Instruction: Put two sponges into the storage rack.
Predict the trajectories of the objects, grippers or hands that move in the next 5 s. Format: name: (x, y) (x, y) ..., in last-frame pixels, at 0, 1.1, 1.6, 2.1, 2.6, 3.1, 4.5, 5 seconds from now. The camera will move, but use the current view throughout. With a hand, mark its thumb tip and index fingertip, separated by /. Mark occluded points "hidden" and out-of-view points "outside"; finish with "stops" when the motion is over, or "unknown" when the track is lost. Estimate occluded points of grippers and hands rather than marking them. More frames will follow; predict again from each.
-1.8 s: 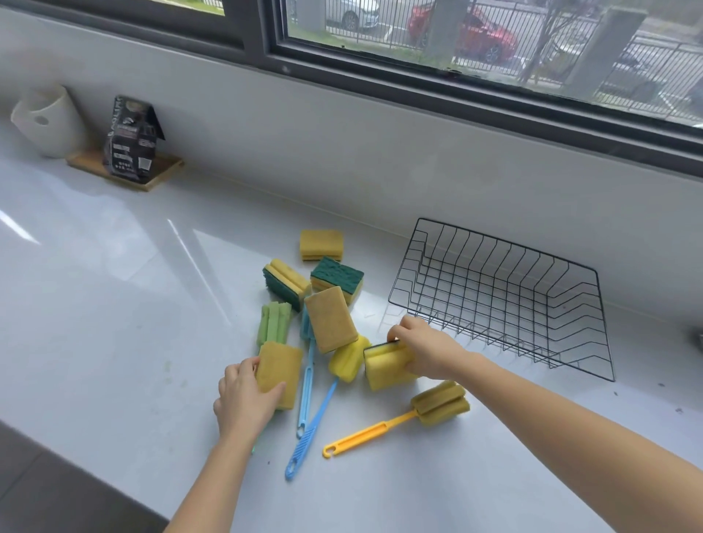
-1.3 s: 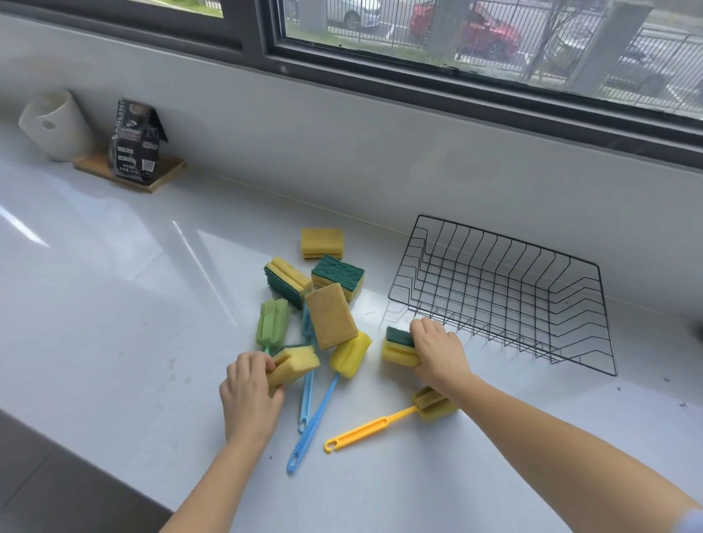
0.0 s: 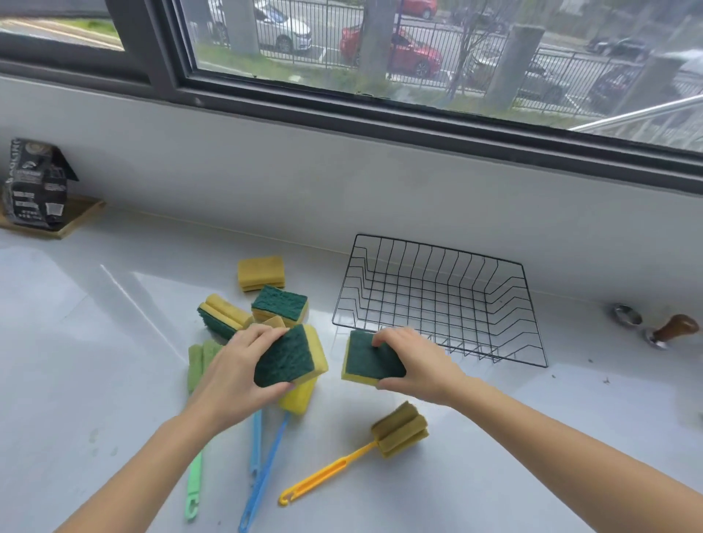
yellow and green sponge: (291, 355) (396, 276) (397, 276) (395, 274) (395, 273) (394, 275) (384, 269) (384, 269)
yellow and green sponge: (371, 358) (426, 285) (423, 282) stops
yellow and green sponge: (224, 316) (224, 316) (224, 316) (224, 316) (224, 316) (224, 316) (224, 316) (241, 315)
yellow and green sponge: (274, 322) (274, 322) (274, 322) (274, 322) (274, 322) (274, 322) (274, 322) (253, 339)
left hand: (294, 385)/(288, 329) (390, 281)/(399, 256) (389, 280)/(399, 258) (387, 274)/(399, 256) (391, 278)/(391, 264) (387, 276)/(389, 267) (222, 350)/(218, 319) (237, 334)/(247, 297)
right hand: (378, 383)/(374, 347) (434, 296)/(430, 274) (431, 291)/(426, 271) (431, 288)/(425, 270) (424, 285)/(424, 270) (426, 284)/(422, 274) (287, 349)/(300, 324) (273, 353)/(283, 339)

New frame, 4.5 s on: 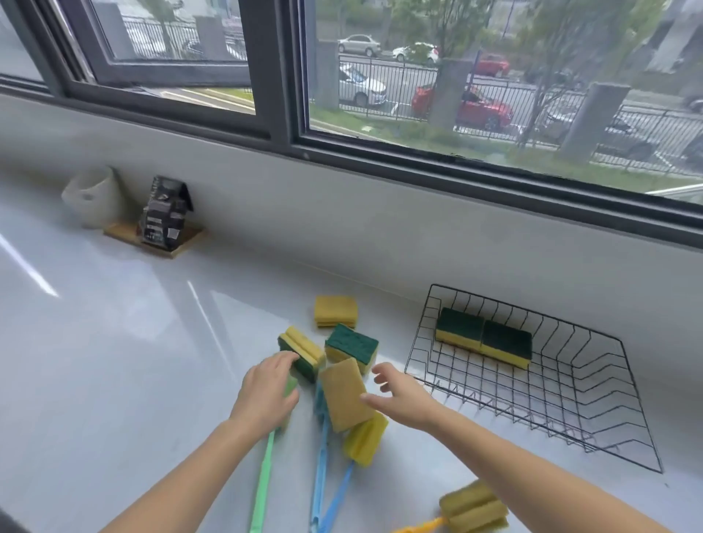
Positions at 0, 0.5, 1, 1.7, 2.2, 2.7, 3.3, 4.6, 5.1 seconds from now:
yellow and green sponge: (301, 352) (312, 350) (315, 346) (346, 352) (403, 353) (470, 338) (497, 323) (544, 337) (572, 344)
yellow and green sponge: (345, 393) (342, 391) (404, 395) (427, 433) (467, 408) (532, 350) (537, 334) (559, 368) (563, 374)
left hand: (298, 384)/(297, 352) (308, 368)/(321, 334) (307, 360)/(317, 331) (358, 370)/(357, 330) (415, 370)/(417, 333) (478, 351)/(480, 320) (504, 334)/(504, 306) (555, 349)/(550, 318) (583, 358)/(577, 324)
right hand: (359, 394)/(371, 369) (343, 395)/(352, 382) (412, 410)/(413, 382) (434, 459)/(429, 429) (472, 426)/(473, 394) (542, 366)/(536, 338) (551, 348)/(539, 317) (584, 369)/(559, 345) (595, 358)/(589, 328)

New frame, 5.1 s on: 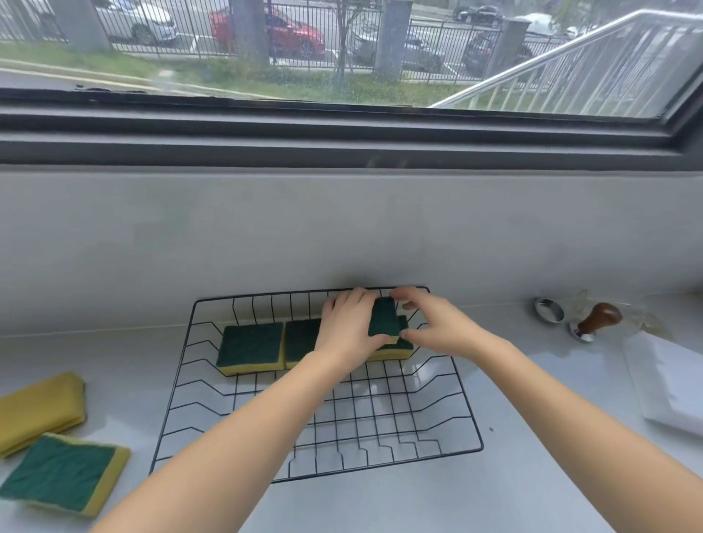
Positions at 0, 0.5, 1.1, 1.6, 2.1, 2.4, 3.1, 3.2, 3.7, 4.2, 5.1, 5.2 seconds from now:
yellow and green sponge: (38, 411) (38, 411) (38, 411) (38, 411) (38, 411) (38, 411) (38, 411) (38, 411) (39, 405) (7, 455) outside outside
yellow and green sponge: (64, 474) (64, 474) (64, 474) (64, 474) (64, 474) (64, 474) (57, 471) (62, 472) (67, 469) (63, 482) (71, 503) (49, 497)
left hand: (392, 334)/(380, 292) (374, 346)/(366, 297) (372, 340)/(365, 298) (328, 398)/(309, 332) outside outside (12, 453)/(13, 400) (26, 445)/(25, 390) (18, 411)/(14, 391) outside outside outside
right hand: (403, 330)/(391, 293) (411, 339)/(403, 301) (412, 338)/(406, 303) (397, 356)/(416, 303) outside/(157, 520) outside (67, 504)/(71, 470) (71, 508)/(75, 471) (87, 494)/(73, 465) (100, 495)/(71, 474) (83, 512)/(68, 483) (58, 511)/(44, 481)

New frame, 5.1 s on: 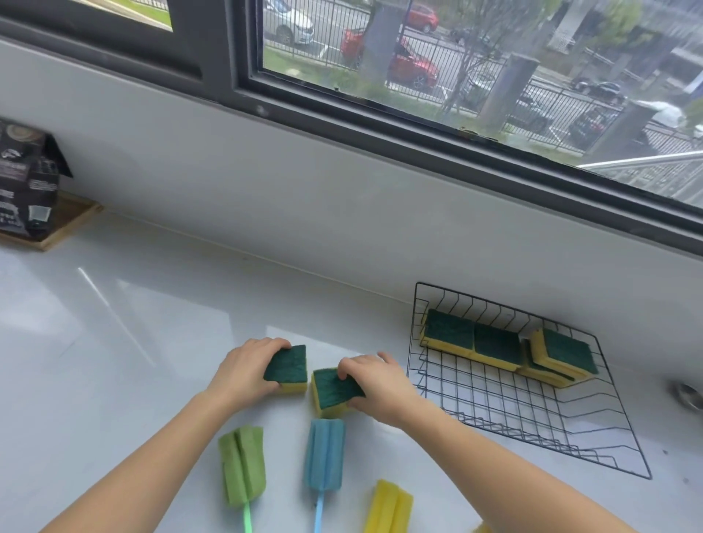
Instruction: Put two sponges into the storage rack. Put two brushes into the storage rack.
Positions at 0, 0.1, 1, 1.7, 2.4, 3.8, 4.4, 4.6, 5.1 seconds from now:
yellow and green sponge: (565, 353) (565, 353) (565, 353) (565, 353) (565, 353) (545, 347) (554, 349) stops
yellow and green sponge: (285, 368) (284, 368) (470, 348) (468, 321) (466, 323) (451, 319) stops
yellow and green sponge: (336, 390) (336, 379) (535, 399) (505, 333) stops
tan sponge brush with orange handle: (482, 529) (482, 529) (482, 529) (482, 529) (482, 529) (482, 529) (482, 529) (482, 529) outside
left hand: (277, 378)/(290, 343) (279, 380)/(289, 343) (460, 362)/(470, 337) (455, 324)/(470, 309) (456, 332)/(468, 312) (550, 366)/(534, 369) outside outside outside
right hand: (353, 398)/(345, 375) (351, 390)/(345, 367) (540, 408)/(540, 391) (510, 339)/(508, 319) (509, 346)/(508, 321) (556, 368)/(553, 334) outside/(509, 527) outside outside

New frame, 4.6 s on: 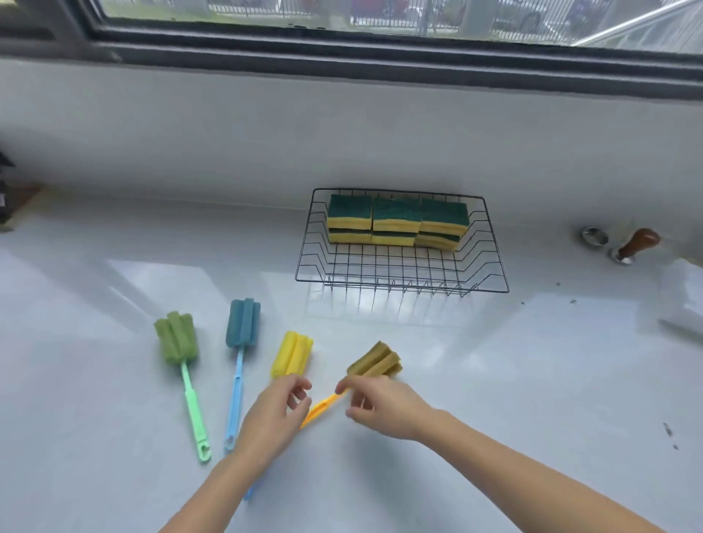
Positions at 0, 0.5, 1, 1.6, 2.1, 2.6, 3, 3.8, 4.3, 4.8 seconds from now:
yellow sponge brush with blue handle: (287, 371) (287, 371) (292, 395) (338, 374) (400, 253) (382, 269) (371, 280) (379, 281) stops
tan sponge brush with orange handle: (339, 395) (339, 400) (361, 406) (384, 356) (404, 212) (387, 241) (378, 254) (369, 256) (381, 262) (378, 261)
left hand: (307, 400)/(312, 388) (280, 410)/(271, 389) (287, 404)/(284, 407) (340, 377)/(342, 370) (398, 245)/(405, 243) (387, 254)/(393, 252) (383, 248)/(392, 252) unknown
right hand: (347, 407)/(335, 392) (337, 412)/(334, 395) (357, 416)/(356, 407) (391, 369)/(379, 360) (404, 211)/(400, 210) (392, 240)/(382, 238) (386, 252)/(375, 251) (381, 253)/(368, 253) (420, 269)/(407, 261) (423, 266)/(405, 258)

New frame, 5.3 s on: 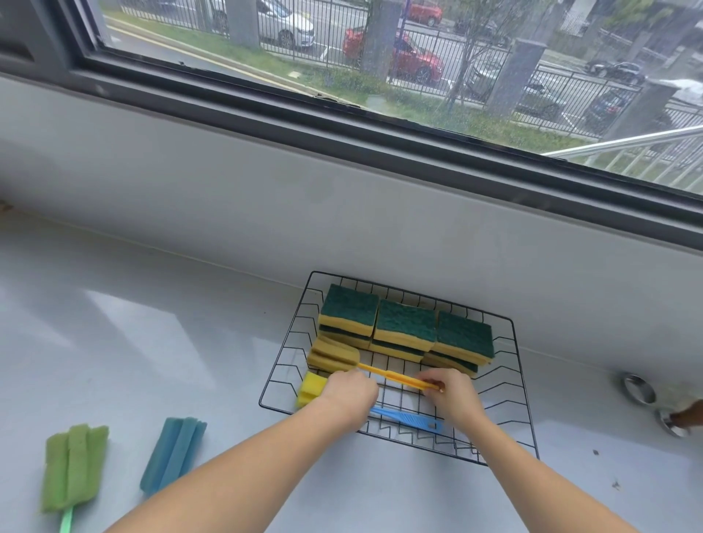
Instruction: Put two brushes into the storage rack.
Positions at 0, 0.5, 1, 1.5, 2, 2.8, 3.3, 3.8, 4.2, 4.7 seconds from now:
yellow sponge brush with blue handle: (373, 409) (374, 410) (372, 408) (346, 413) stops
green sponge brush: (72, 487) (72, 487) (72, 487) (72, 487) (91, 523) (185, 448) (393, 394) (383, 387) (378, 391) (378, 391)
blue sponge brush: (172, 456) (172, 456) (172, 456) (172, 456) (185, 494) (281, 432) (428, 346) (390, 358) (389, 368) (392, 372)
left hand: (352, 397)/(363, 398) (351, 398)/(360, 400) (360, 392)/(376, 383) outside outside (159, 492)/(156, 494) (398, 405)/(396, 410) (407, 396)/(408, 393) (405, 383)/(414, 384) (403, 386)/(410, 386)
right hand: (425, 390)/(413, 377) (424, 394)/(411, 387) (414, 390)/(404, 370) outside outside (236, 527)/(233, 519) (428, 377)/(423, 363) (400, 367)/(397, 353) (400, 378)/(394, 367) (406, 387)/(395, 369)

